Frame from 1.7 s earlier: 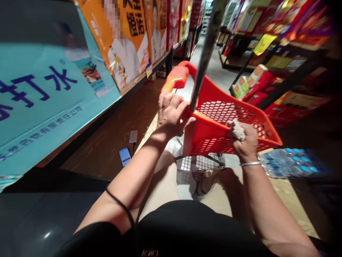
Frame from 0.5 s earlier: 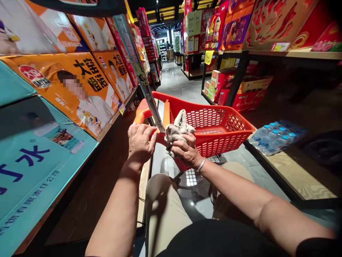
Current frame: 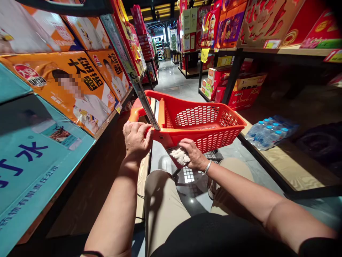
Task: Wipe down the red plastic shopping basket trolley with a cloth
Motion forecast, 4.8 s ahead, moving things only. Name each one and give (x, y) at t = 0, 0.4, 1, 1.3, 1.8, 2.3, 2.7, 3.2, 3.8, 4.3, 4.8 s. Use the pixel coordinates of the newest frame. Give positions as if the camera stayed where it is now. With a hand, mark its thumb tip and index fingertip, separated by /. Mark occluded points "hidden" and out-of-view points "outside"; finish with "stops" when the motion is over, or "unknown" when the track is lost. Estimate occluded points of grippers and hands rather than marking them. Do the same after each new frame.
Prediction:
red plastic shopping trolley: (187, 127) (187, 126) (182, 128) (180, 126) (179, 126) (173, 128) stops
off-white wiping cloth: (180, 155) (176, 160) (181, 162) (191, 138) (185, 141) (229, 124) (192, 139) (196, 141) (201, 144) (203, 146) (194, 151)
left hand: (152, 130)/(152, 128) (152, 132)/(150, 127) (174, 137)/(172, 125) (176, 136)/(176, 124) (179, 132)/(175, 132) (179, 135)/(173, 131) (178, 136)/(175, 132) (177, 136)/(176, 132) (177, 136)/(175, 132) (177, 135)/(175, 131) (197, 157)/(190, 139)
right hand: (182, 160)/(176, 145) (178, 162)/(172, 158) (180, 165)/(179, 164) (191, 146)/(186, 143) (186, 147)/(182, 142) (224, 128)/(222, 121) (192, 144)/(186, 140) unknown

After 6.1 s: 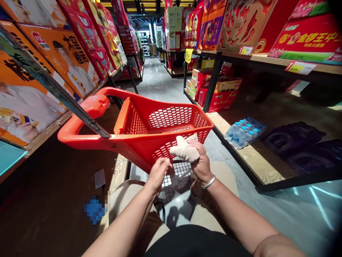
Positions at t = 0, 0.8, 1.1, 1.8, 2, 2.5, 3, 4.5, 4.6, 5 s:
off-white wiping cloth: (185, 149) (204, 122) (165, 133) (175, 148) (178, 148) (179, 149) hidden (173, 137) (184, 125) (171, 132)
left hand: (172, 158)/(171, 160) (157, 136)/(153, 124) (148, 131)/(141, 138) (151, 134)/(143, 138) (150, 134)/(144, 138) (150, 134)/(144, 138) (150, 133)/(143, 138) (148, 134)/(143, 138) (148, 134)/(144, 138) (154, 138)/(144, 137)
right hand: (184, 154)/(185, 146) (196, 131)/(200, 118) (163, 143)/(157, 139) (177, 154)/(170, 147) (179, 152)/(173, 148) (184, 153)/(177, 149) unknown

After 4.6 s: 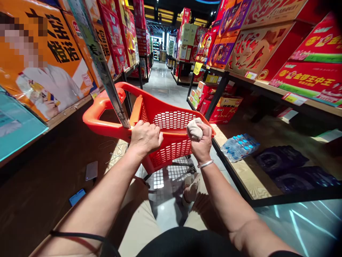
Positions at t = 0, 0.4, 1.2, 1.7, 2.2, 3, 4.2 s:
red plastic shopping trolley: (158, 128) (159, 127) (153, 120) stops
off-white wiping cloth: (194, 129) (180, 134) (188, 133) (186, 138) (195, 139) (171, 142) (197, 150)
left hand: (162, 132)/(156, 135) (166, 136)/(156, 134) (159, 138)/(161, 124) (164, 142)/(167, 129) (163, 140)/(165, 129) (156, 142)/(167, 131) (157, 139)/(166, 131)
right hand: (187, 138)/(189, 127) (185, 140)/(176, 132) (191, 138)/(188, 132) (189, 144)/(184, 136) (198, 144)/(193, 138) (171, 154)/(165, 151) (199, 155)/(195, 149)

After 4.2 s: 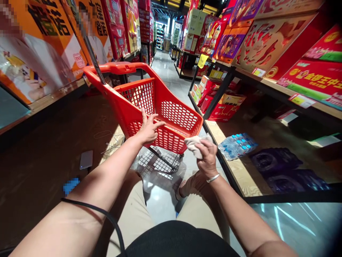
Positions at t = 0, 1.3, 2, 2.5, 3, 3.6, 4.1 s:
off-white wiping cloth: (196, 146) (188, 138) (192, 140) (194, 138) (173, 144) (176, 159) (170, 162)
left hand: (155, 132)/(165, 124) (169, 146)/(180, 138) (176, 151)/(177, 145) (171, 147)/(170, 143) (162, 141)/(165, 141) (157, 140)/(157, 143) (154, 141)/(158, 140)
right hand: (198, 151)/(194, 145) (193, 140)/(185, 136) (197, 144)/(190, 141) (202, 143)/(193, 137) (173, 155)/(165, 149) (174, 158)/(175, 154) (173, 164)/(167, 160)

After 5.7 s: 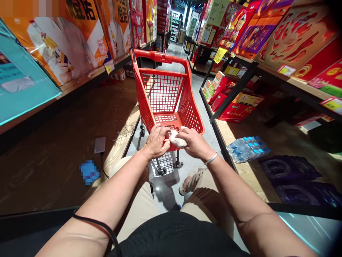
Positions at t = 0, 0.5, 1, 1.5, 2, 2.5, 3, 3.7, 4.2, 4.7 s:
red plastic shopping trolley: (166, 102) (164, 101) (164, 101) (167, 103) (170, 104) (168, 104) (167, 104) (166, 105) (167, 107) (173, 108)
off-white wiping cloth: (177, 138) (176, 138) (187, 135) (179, 137) (184, 130) (181, 139) (171, 154) (177, 145) (187, 112) (174, 127)
left hand: (168, 142)/(173, 133) (169, 138)/(167, 139) (165, 137)/(160, 137) (156, 134)/(157, 125) (168, 141)/(170, 135) (164, 142)/(170, 134) (168, 143)/(175, 135) (163, 142)/(168, 137) (161, 145)/(162, 143) (159, 143)/(162, 136)
right hand: (184, 142)/(176, 139) (180, 140)/(175, 136) (192, 138)/(185, 135) (183, 142)/(177, 138) (187, 133)/(180, 131) (181, 145)/(179, 139) (174, 157)/(171, 149) (176, 148)/(174, 142) (185, 116)/(182, 113) (175, 133)/(170, 127)

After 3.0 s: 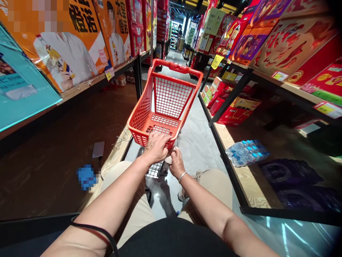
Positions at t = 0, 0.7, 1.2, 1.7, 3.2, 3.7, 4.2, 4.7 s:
red plastic shopping trolley: (165, 109) (164, 110) (164, 111) (170, 113) (177, 113) stops
off-white wiping cloth: (169, 158) (175, 149) (184, 116) (171, 131) (177, 139) (182, 138) (186, 133) (171, 132)
left hand: (165, 147)/(172, 139) (160, 146)/(165, 141) (158, 149)/(159, 147) (156, 147)/(160, 140) (156, 149)/(164, 141) (158, 149)/(163, 141) (163, 142)/(162, 141) (159, 140)/(160, 140)
right hand: (172, 161)/(169, 153) (174, 152)/(172, 146) (182, 120)/(180, 118) (172, 137)/(167, 131) (175, 145)/(173, 140) (179, 141)/(179, 133) (185, 136)/(184, 128) (175, 135)/(169, 129)

